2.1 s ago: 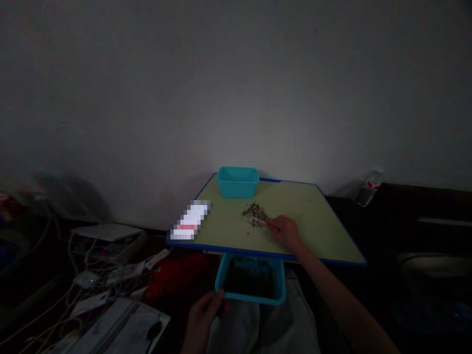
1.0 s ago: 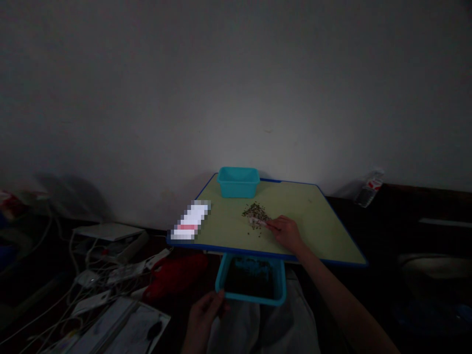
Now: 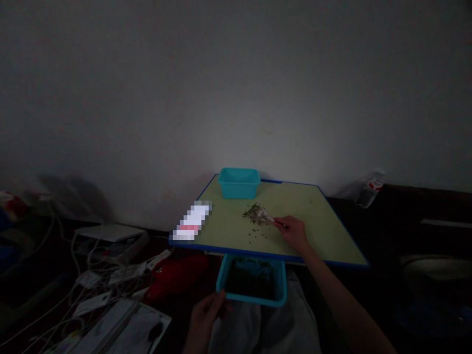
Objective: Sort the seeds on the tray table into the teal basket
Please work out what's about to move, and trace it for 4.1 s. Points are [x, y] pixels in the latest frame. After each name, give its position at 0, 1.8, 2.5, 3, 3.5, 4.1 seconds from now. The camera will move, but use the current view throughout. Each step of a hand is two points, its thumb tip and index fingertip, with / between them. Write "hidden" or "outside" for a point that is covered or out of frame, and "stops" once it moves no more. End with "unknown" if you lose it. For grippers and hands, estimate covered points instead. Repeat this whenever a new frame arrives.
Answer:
small clear scraper with red handle: [271, 219] [276, 246] [275, 235] [265, 227] [258, 236] [254, 245]
right hand: [275, 223]/[272, 222] [283, 249]/[277, 248] [281, 241]/[277, 240] [272, 232]/[268, 231] [263, 239]/[259, 238] [261, 249]/[256, 249]

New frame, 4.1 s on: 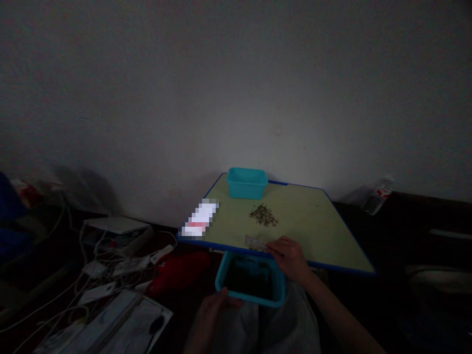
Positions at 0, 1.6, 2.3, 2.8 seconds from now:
small clear scraper with red handle: [261, 245] [262, 241] [274, 207] [270, 213]
left hand: [226, 287]/[237, 304] [225, 286]/[235, 305] [225, 286]/[236, 307] [225, 286]/[239, 315]
right hand: [268, 249]/[263, 249] [267, 247]/[264, 246] [278, 211]/[276, 209] [274, 216]/[271, 214]

